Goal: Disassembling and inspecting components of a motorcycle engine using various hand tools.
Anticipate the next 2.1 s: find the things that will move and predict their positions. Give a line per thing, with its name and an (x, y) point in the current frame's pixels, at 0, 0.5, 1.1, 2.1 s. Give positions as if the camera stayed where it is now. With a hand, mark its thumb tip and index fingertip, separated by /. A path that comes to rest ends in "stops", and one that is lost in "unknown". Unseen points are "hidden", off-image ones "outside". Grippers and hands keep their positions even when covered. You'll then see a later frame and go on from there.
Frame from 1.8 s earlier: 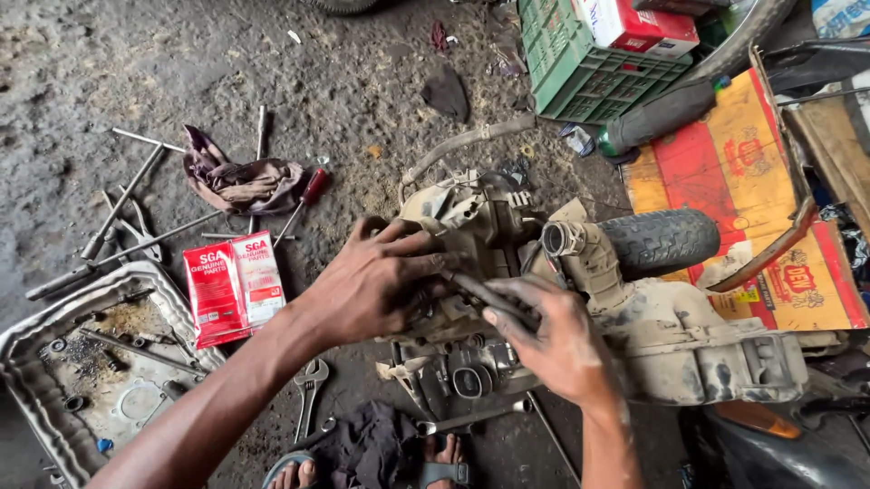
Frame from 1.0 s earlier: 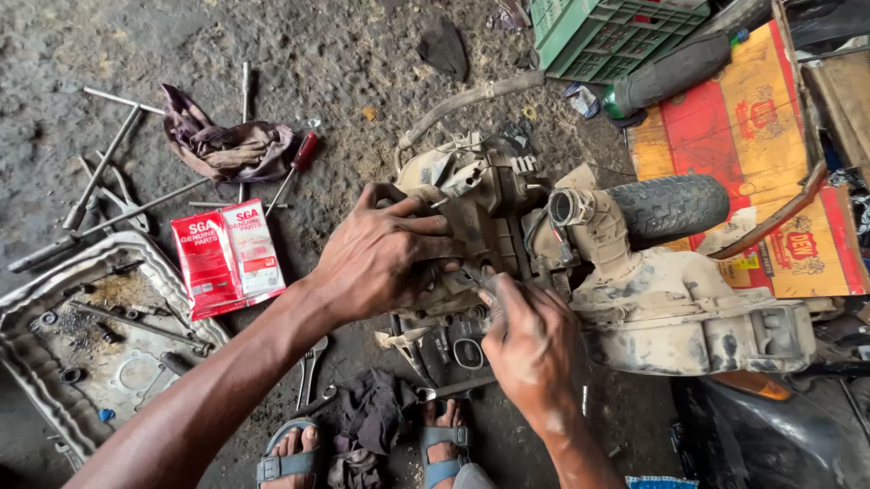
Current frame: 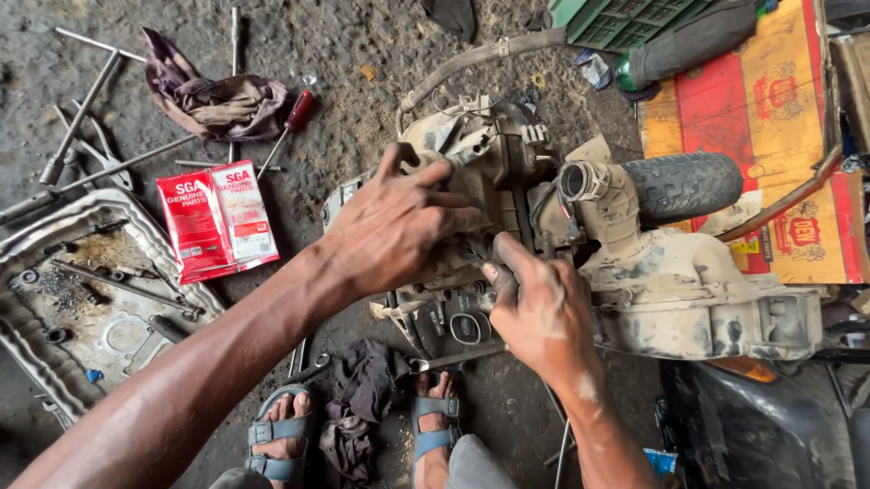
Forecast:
dusty scooter engine with rear wheel: (557, 242) (552, 239) (551, 229) (552, 187)
black rubber hose: (478, 255) (480, 256) (477, 254) (475, 188)
left hand: (460, 256)/(479, 223) (465, 263)/(476, 227) (465, 270)/(468, 233) (595, 249)/(606, 236)
right hand: (505, 285)/(506, 241) (501, 283)/(503, 244) (501, 277)/(494, 254) outside

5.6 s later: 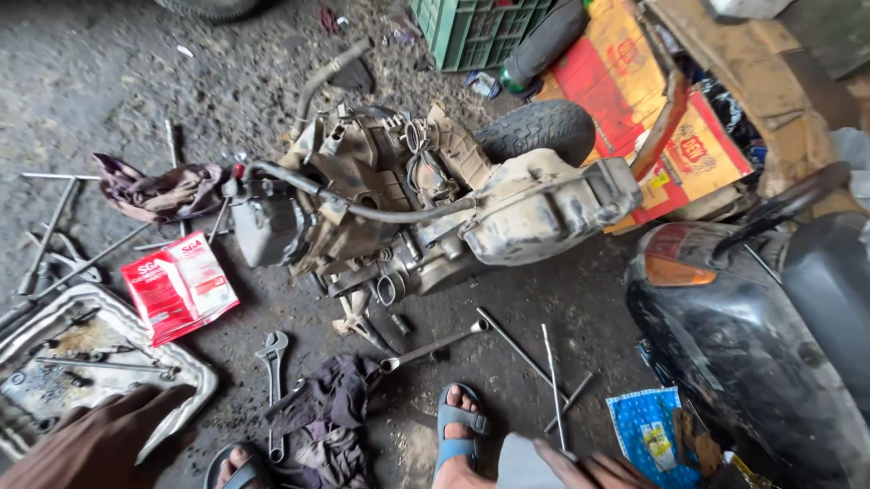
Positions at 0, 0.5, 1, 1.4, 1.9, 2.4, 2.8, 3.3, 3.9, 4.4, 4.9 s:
long double-ended ring spanner: (435, 346) (435, 346) (435, 346) (435, 346) (435, 346) (435, 346) (435, 346) (439, 364) (444, 354) (437, 352) (461, 340)
left hand: (174, 438)/(178, 389) (212, 474)/(223, 412) (214, 475)/(224, 414) (215, 479)/(222, 417) (212, 476)/(222, 415) (213, 469)/(217, 421) (214, 464)/(218, 421) (201, 458)/(193, 436) (207, 451)/(193, 434) (209, 450)/(200, 428) (203, 440)/(200, 415)
right hand: (565, 486)/(542, 437) outside/(521, 451) outside/(525, 447) outside/(529, 447) outside/(531, 446) outside/(533, 446) outside/(508, 454) (404, 397)/(405, 357) (439, 378)/(421, 362) (403, 387)/(415, 381) (449, 358)/(448, 371)

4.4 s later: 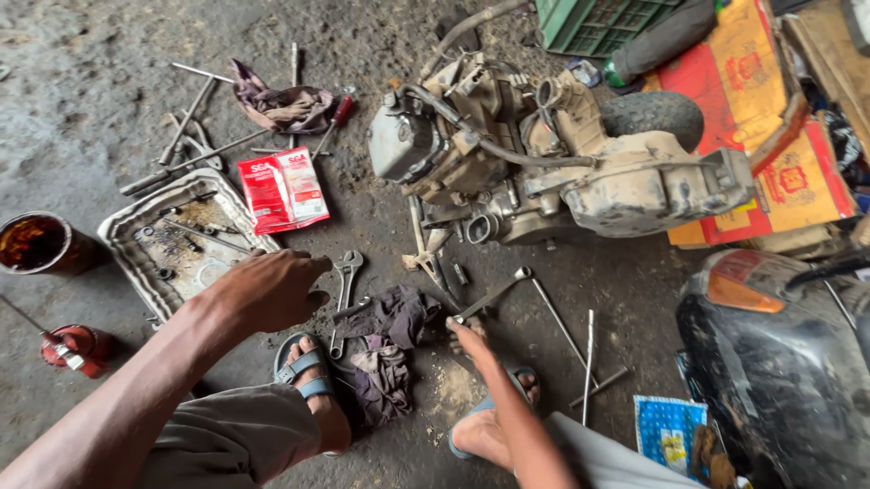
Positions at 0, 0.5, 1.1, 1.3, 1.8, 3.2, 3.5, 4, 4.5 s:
dusty scooter engine with rear wheel: (551, 149) (551, 149) (551, 149) (551, 149) (537, 148) (600, 194) (613, 192) stops
long double-ended ring spanner: (491, 296) (517, 290) (566, 298) stops
left hand: (327, 296)/(319, 280) (322, 288)/(318, 271) (347, 218)/(337, 221) (361, 122)/(347, 124) (339, 95)/(350, 90) (450, 231)/(444, 233) (444, 317)/(443, 288) (446, 285)/(438, 265) (436, 276)/(432, 258)
right hand: (449, 321)/(459, 320) (496, 307)/(492, 319) (705, 241)/(671, 254) (731, 179)/(703, 194) (747, 201)/(747, 194) (790, 194)/(755, 207) (722, 225)/(698, 238) (589, 261)/(619, 195) (604, 262)/(662, 201)

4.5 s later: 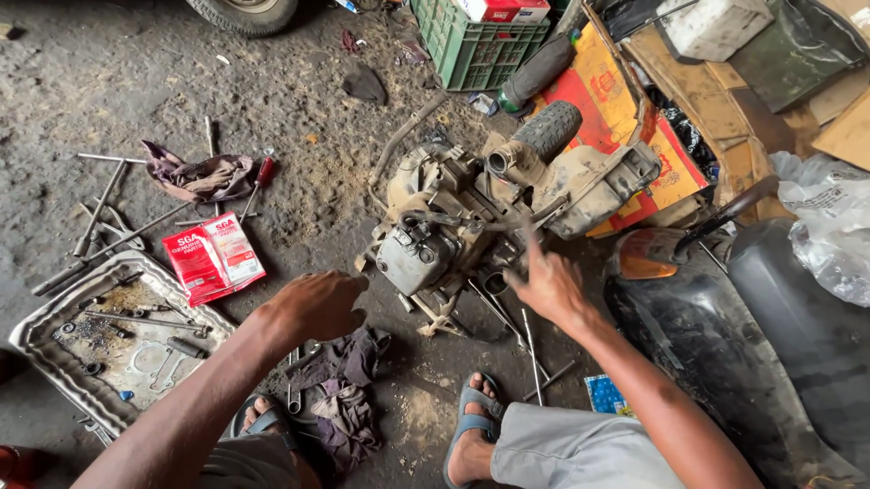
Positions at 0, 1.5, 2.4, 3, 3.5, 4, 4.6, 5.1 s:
dusty scooter engine with rear wheel: (500, 204) (500, 204) (500, 204) (500, 204) (463, 188) (465, 184) stops
right hand: (512, 270)/(543, 209) (505, 326)/(514, 268) (504, 325)/(505, 271) (637, 186)/(625, 203) (582, 176)/(582, 178) (588, 184)/(579, 183) stops

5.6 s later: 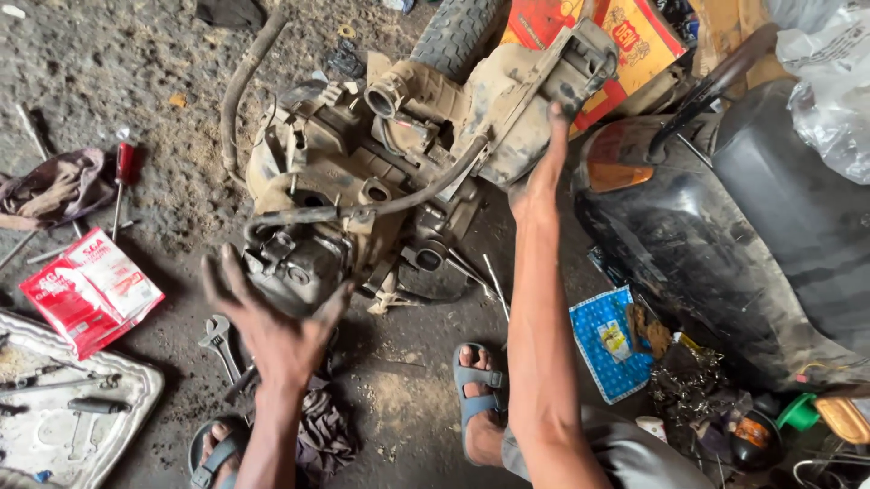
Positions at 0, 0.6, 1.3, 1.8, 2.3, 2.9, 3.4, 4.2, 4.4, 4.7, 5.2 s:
dusty scooter engine with rear wheel: (408, 156) (417, 168) (374, 147) (384, 166) (367, 182) (358, 170) (348, 178) stops
red-handled screwdriver: (121, 186) (121, 186) (121, 186) (121, 186) (139, 234) (146, 322) (158, 467) (401, 352) (434, 344) (444, 333) (445, 323)
red and white SGA parts packet: (91, 292) (91, 292) (91, 292) (91, 292) (48, 332) (42, 315) stops
left hand: (331, 285)/(220, 253) (317, 301)/(237, 247) (189, 260)/(133, 171) (173, 290)/(121, 261) (166, 332)/(115, 324) (145, 302)/(132, 295) (100, 344)/(85, 316) (392, 205)/(395, 220) (363, 197)/(378, 215) (393, 203)/(398, 206) (401, 205)/(396, 199)
right hand: (556, 108)/(541, 101) (578, 103)/(535, 65) (539, 139)/(493, 96) (534, 175)/(486, 136) (528, 198)/(486, 143) (523, 191)/(501, 161) (387, 380)/(363, 346) (458, 430)/(464, 370) (480, 426)/(458, 422) (495, 406)/(468, 401) (509, 405)/(467, 391)

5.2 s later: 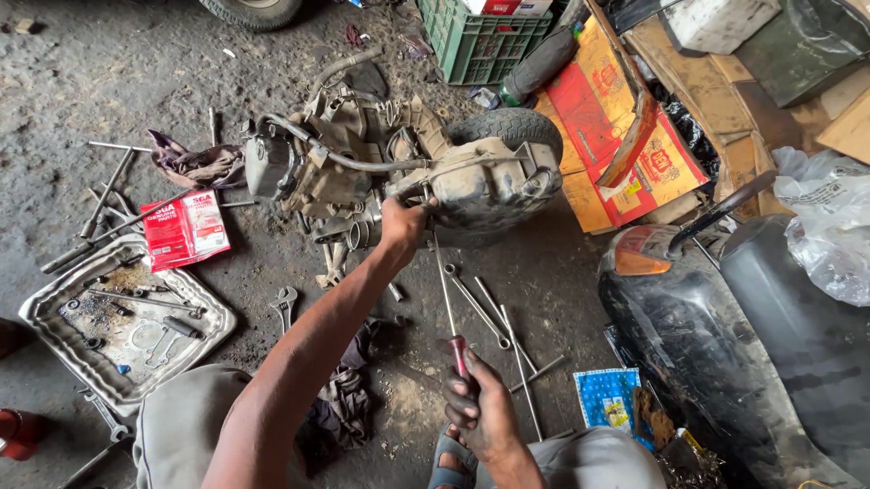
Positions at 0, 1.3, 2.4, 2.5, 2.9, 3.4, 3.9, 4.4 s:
red-handled screwdriver: (451, 319) (463, 300) (466, 287) (461, 296) (457, 297) (460, 291) (456, 302) (460, 302)
left hand: (436, 198)/(434, 196) (445, 216)/(453, 226) (453, 218)/(465, 226) (453, 220)/(463, 230) (459, 224)/(459, 226) (449, 208)/(461, 217) (455, 183)/(417, 187) (456, 178)/(441, 189)
right hand: (472, 357)/(443, 343) (487, 347)/(473, 347) (479, 358)/(497, 338) (472, 363)/(490, 342) (491, 377)/(476, 369) (471, 363)/(488, 338) (486, 365)/(484, 355) (482, 362)/(481, 355)

